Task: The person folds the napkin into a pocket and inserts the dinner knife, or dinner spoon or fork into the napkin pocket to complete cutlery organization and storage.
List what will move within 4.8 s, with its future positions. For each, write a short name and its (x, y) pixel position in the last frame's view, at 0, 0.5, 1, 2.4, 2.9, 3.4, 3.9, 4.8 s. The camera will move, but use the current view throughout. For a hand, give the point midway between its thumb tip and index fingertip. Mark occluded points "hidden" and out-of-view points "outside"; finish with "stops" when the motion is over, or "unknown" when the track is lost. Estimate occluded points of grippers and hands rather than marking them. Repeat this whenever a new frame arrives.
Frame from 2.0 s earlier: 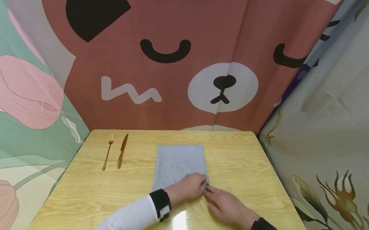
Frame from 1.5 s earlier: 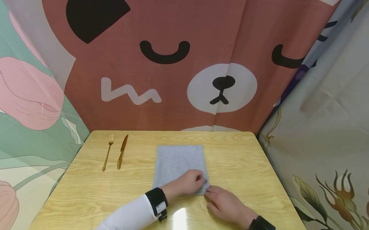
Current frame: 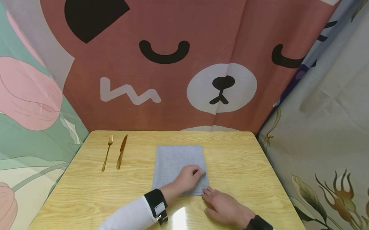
left hand: (204, 174) (195, 169) (186, 164) (167, 159) (163, 156) (162, 153) (161, 150) (159, 150)

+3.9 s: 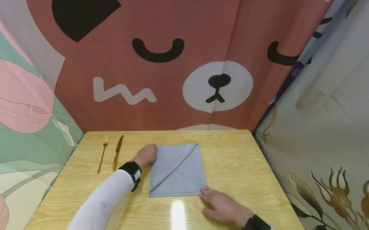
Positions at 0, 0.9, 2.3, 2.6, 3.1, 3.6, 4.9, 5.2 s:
left hand: (157, 151) (155, 150) (182, 161) (179, 165) (169, 172) unknown

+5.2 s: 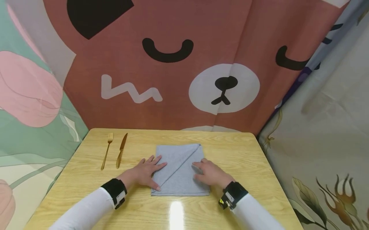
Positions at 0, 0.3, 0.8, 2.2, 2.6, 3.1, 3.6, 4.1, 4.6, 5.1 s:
right hand: (194, 170) (192, 159) (196, 152) (197, 152) (197, 160) (192, 192) (193, 200) (193, 202) (188, 202) (166, 197)

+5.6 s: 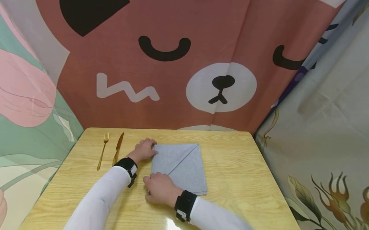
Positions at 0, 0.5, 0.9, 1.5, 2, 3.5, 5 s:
gray cloth napkin: (178, 168) (178, 168) (178, 168) (177, 168) (178, 167) (175, 164) (138, 160)
left hand: (158, 149) (158, 148) (158, 149) (158, 147) (160, 144) (157, 132) (139, 120)
right hand: (150, 191) (148, 192) (149, 193) (152, 192) (153, 192) (163, 179) (136, 172)

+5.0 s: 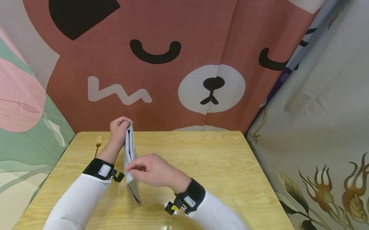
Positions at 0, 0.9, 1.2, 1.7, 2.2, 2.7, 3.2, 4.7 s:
gray cloth napkin: (131, 161) (149, 171) (157, 174) (167, 176) stops
left hand: (132, 121) (161, 131) (170, 136) (184, 141) (189, 149) (191, 151) (193, 160) unknown
right hand: (129, 172) (163, 178) (173, 183) (187, 188) (193, 193) (195, 195) (196, 195) (192, 193)

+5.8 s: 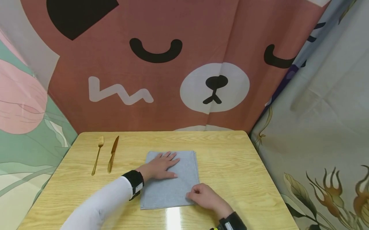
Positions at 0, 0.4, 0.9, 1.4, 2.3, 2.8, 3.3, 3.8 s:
left hand: (180, 167) (165, 166) (156, 164) unknown
right hand: (191, 198) (192, 198) (192, 198) (191, 199) (197, 194) (200, 191) (201, 184) (201, 180)

